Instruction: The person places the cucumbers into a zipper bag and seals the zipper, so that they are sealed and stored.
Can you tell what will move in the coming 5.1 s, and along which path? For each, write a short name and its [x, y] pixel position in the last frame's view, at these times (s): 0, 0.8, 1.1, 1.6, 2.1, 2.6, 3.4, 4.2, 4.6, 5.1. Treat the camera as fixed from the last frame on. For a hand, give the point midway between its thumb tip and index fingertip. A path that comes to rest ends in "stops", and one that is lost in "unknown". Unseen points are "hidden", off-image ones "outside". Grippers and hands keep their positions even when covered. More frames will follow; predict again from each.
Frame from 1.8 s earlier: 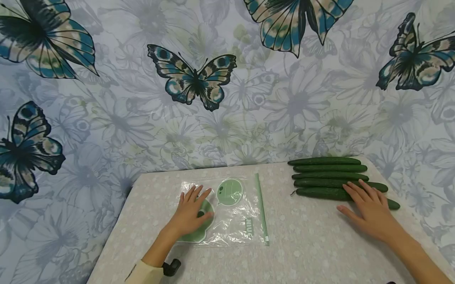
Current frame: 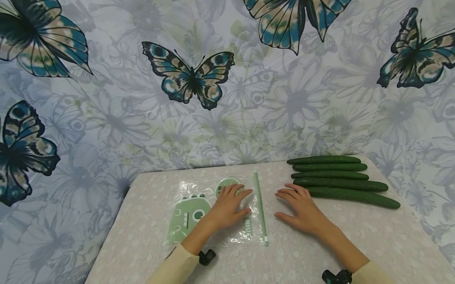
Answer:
left hand: [245, 199] [253, 199] [251, 199] [253, 199] [252, 199] [251, 199] [247, 200] [234, 195] [231, 190] [231, 190]
right hand: [270, 204] [273, 206] [271, 208] [262, 209] [259, 205] [256, 207] stops

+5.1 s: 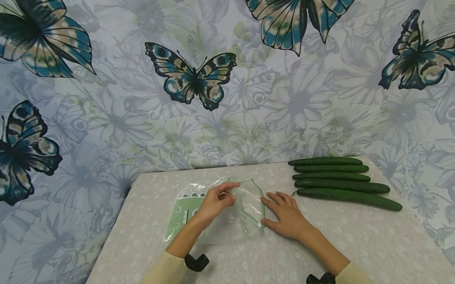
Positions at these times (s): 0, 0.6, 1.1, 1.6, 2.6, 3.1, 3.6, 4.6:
right hand: [256, 208] [252, 208] [269, 206] [308, 202] [377, 201] [379, 202] [382, 198] [377, 193]

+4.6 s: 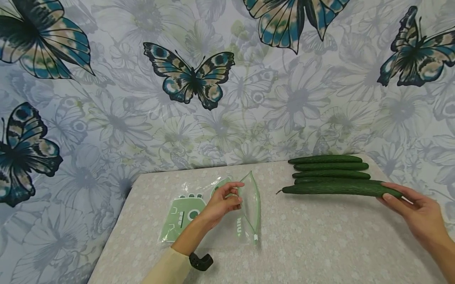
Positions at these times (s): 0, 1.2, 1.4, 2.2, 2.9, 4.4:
clear zipper bag with green dinosaur print: [210, 211] [212, 211] [214, 211] [225, 208] stops
long curved cucumber with stem: [343, 187] [295, 197] [288, 197] [263, 199] [254, 206] [236, 210]
left hand: [237, 192] [240, 190] [242, 190] [250, 185] [248, 186] [253, 185]
right hand: [377, 190] [322, 194] [315, 193] [290, 194] [278, 203] [262, 203]

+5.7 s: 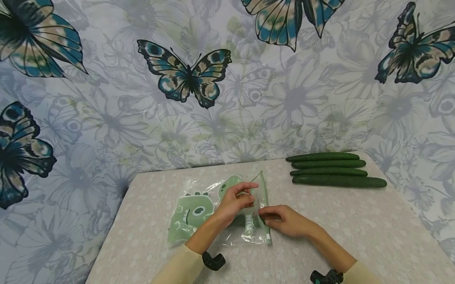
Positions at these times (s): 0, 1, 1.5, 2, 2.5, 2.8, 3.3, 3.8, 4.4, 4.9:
long straight cucumber: [339, 181] [339, 181] [339, 181] [339, 180] [338, 178] [340, 180] [340, 181] [334, 187] [311, 195] [286, 198]
right hand: [255, 218] [308, 195] [356, 182] [360, 180] [362, 181] [367, 182] [370, 183] [367, 188] [343, 193] [315, 196]

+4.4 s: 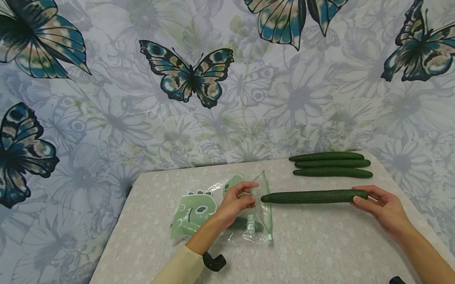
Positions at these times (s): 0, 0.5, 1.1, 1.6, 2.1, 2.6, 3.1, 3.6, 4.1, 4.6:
long straight cucumber: [315, 196] [289, 199] [265, 204] [248, 206] [248, 210] [246, 210] [240, 211] [229, 213] [225, 214] [225, 215]
right hand: [348, 195] [319, 197] [294, 202] [276, 203] [275, 210] [270, 209] [263, 208] [251, 211] [255, 209] [315, 187]

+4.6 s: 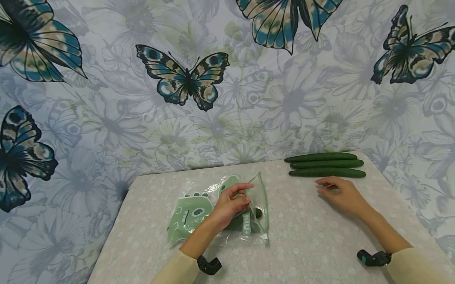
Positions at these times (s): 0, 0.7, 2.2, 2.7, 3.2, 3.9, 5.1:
slender green cucumber: [327, 172] [327, 172] [326, 174] [314, 183] [292, 191] [262, 197] [229, 203]
right hand: [311, 187] [347, 173] [357, 179] [344, 184] [321, 189] [286, 193] [250, 197]

